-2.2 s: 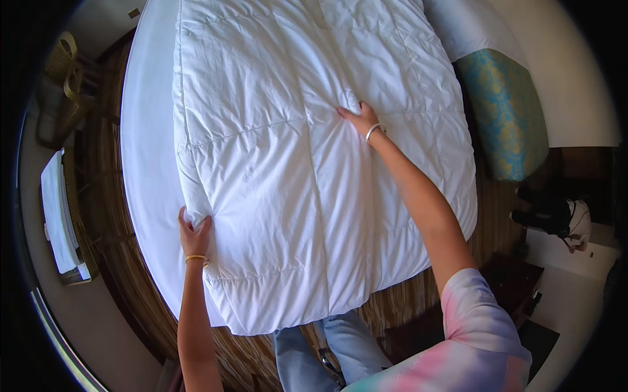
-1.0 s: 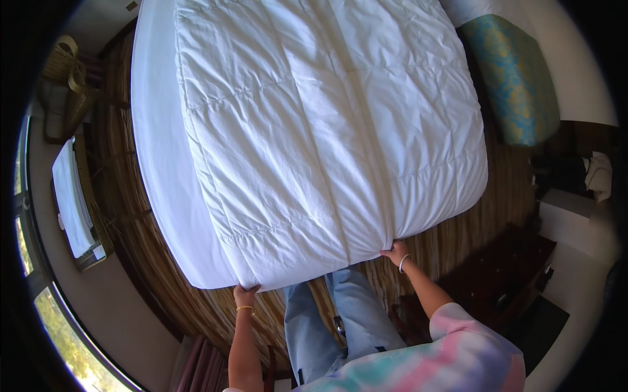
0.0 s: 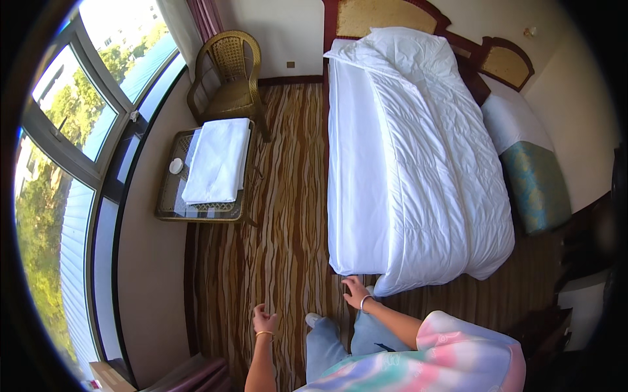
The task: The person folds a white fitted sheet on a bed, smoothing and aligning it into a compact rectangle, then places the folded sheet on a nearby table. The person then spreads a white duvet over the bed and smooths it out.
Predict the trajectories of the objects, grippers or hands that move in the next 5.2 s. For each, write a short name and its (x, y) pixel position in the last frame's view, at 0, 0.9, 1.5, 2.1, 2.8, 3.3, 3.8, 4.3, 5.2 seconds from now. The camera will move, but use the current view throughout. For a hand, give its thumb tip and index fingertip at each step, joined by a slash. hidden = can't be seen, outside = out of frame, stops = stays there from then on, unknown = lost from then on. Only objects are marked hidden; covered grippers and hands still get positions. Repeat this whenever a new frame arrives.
white quilted duvet: (432, 147) (432, 147) (432, 147) (432, 147) (432, 147) (411, 130) (419, 108) (417, 125) (413, 106)
left hand: (278, 315)/(266, 307) (240, 221)/(240, 219) (279, 143)/(281, 143) (316, 91)/(318, 93) (329, 60)/(329, 57) (338, 52)/(335, 56) (402, 9)/(405, 11) (395, 31)/(396, 31) (376, 25)/(378, 28)
right hand: (349, 295)/(349, 282) (332, 190)/(332, 189) (364, 203)/(362, 204) (344, 156)/(342, 159) (369, 85)/(371, 90) (373, 78)/(370, 83) (433, 48)/(430, 52) (422, 75)/(424, 81) (426, 49)/(430, 55)

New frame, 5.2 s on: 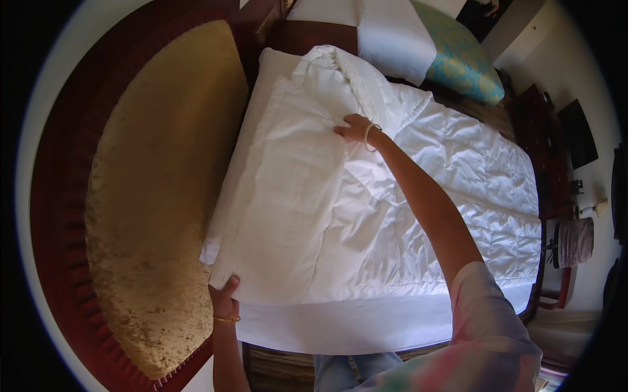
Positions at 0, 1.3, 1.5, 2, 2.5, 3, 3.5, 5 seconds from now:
white quilted duvet: (378, 196) (401, 190) (379, 193) (367, 207) (396, 196) stops
left hand: (236, 279)/(226, 257) (269, 301)/(255, 285) (221, 319)/(196, 300) (225, 280)/(215, 272) (257, 255)/(239, 237) (387, 204)/(402, 187) (354, 227)/(363, 208) (296, 198)/(303, 177)
right hand: (335, 129)/(347, 125) (305, 84)/(304, 83) (264, 76)/(258, 75) (270, 107)/(255, 97) (419, 252)/(435, 234) (401, 248)/(408, 235) (388, 296)/(396, 278) (366, 237)/(364, 217)

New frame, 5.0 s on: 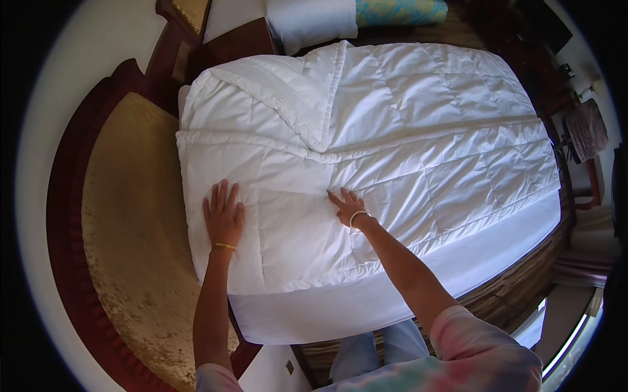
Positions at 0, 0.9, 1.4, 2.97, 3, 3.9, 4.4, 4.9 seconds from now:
white quilted duvet: (348, 157) (380, 153) (425, 139) stops
left hand: (238, 208)/(235, 188) (198, 276)/(186, 269) (375, 323)/(379, 312) (548, 229)/(547, 228) (551, 228)/(550, 228) (565, 171)/(564, 169) (558, 162)/(556, 160) (554, 143)/(551, 142)
right hand: (340, 212)/(331, 193) (430, 322)/(430, 314) (477, 323)/(475, 318) (548, 291)/(547, 291) (551, 288)/(550, 287) (577, 180)/(575, 179) (562, 138)/(560, 139) (545, 107)/(544, 108)

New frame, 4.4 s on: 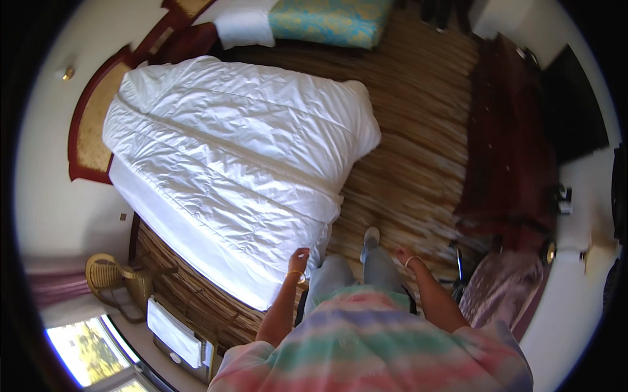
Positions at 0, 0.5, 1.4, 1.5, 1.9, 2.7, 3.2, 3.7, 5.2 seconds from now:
white quilted duvet: (235, 152) (235, 152) (235, 152) (235, 152) (245, 112) (227, 114) (238, 177) (252, 182) (264, 190)
left hand: (306, 254)/(307, 250) (319, 227)/(318, 223) (333, 158)/(327, 152) (338, 146)/(327, 140) (359, 114)/(346, 104) (347, 140)/(345, 136) (339, 221)/(337, 226) (383, 189)/(378, 193) (306, 273)/(302, 273)
right hand: (394, 252)/(394, 252) (401, 190)/(401, 191) (372, 104)/(370, 103) (369, 97)/(368, 95) (357, 97)/(361, 101) (345, 130)/(346, 131) (297, 210)/(292, 214) (230, 178)/(219, 192) (209, 232)/(209, 235)

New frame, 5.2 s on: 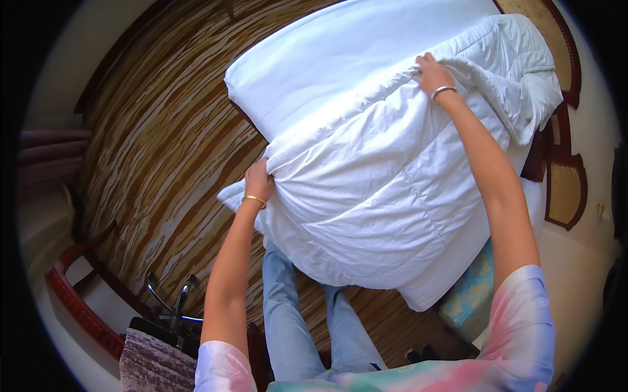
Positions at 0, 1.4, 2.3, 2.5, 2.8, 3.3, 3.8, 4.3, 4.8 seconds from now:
white quilted duvet: (402, 162) (384, 165) (378, 172) (369, 174) (363, 176) (472, 113) stops
left hand: (266, 172)/(268, 164) (258, 182)/(277, 176) (250, 174)/(263, 167) (247, 173)/(260, 165) (249, 166)/(261, 159) (242, 225)/(247, 226) (279, 256)/(277, 243) (376, 300)/(376, 293) (416, 292)/(415, 292)
right hand: (427, 70)/(421, 65) (346, 299)/(354, 291) (359, 261)/(349, 255) (353, 262)/(344, 258) (351, 257)/(342, 255) (366, 290)/(357, 292) (401, 313)/(391, 313) (405, 360)/(401, 360) (415, 351)/(414, 352)

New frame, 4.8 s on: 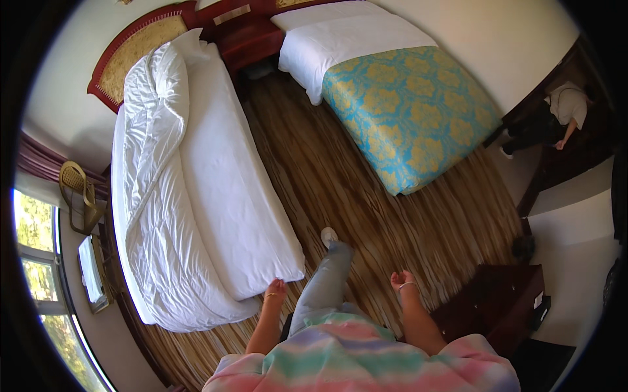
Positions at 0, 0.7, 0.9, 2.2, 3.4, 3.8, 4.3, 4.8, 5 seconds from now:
white quilted duvet: (157, 191) (157, 191) (157, 191) (166, 135) (148, 100) (160, 106) (145, 93) (154, 114) (155, 112)
left hand: (277, 277)/(277, 278) (294, 175)/(291, 175) (286, 158)/(282, 158) (189, 112)/(185, 113) (115, 72)/(112, 73) (136, 85)/(132, 88) (178, 63)/(176, 68) (171, 62)/(173, 65) (166, 53)/(168, 54)
right hand: (405, 271)/(403, 273) (398, 167)/(398, 168) (386, 141)/(386, 142) (192, 56)/(188, 56) (156, 44)/(156, 46) (160, 54)/(162, 57) (162, 48)/(164, 48) (141, 72)/(146, 72) (137, 73)/(140, 77)

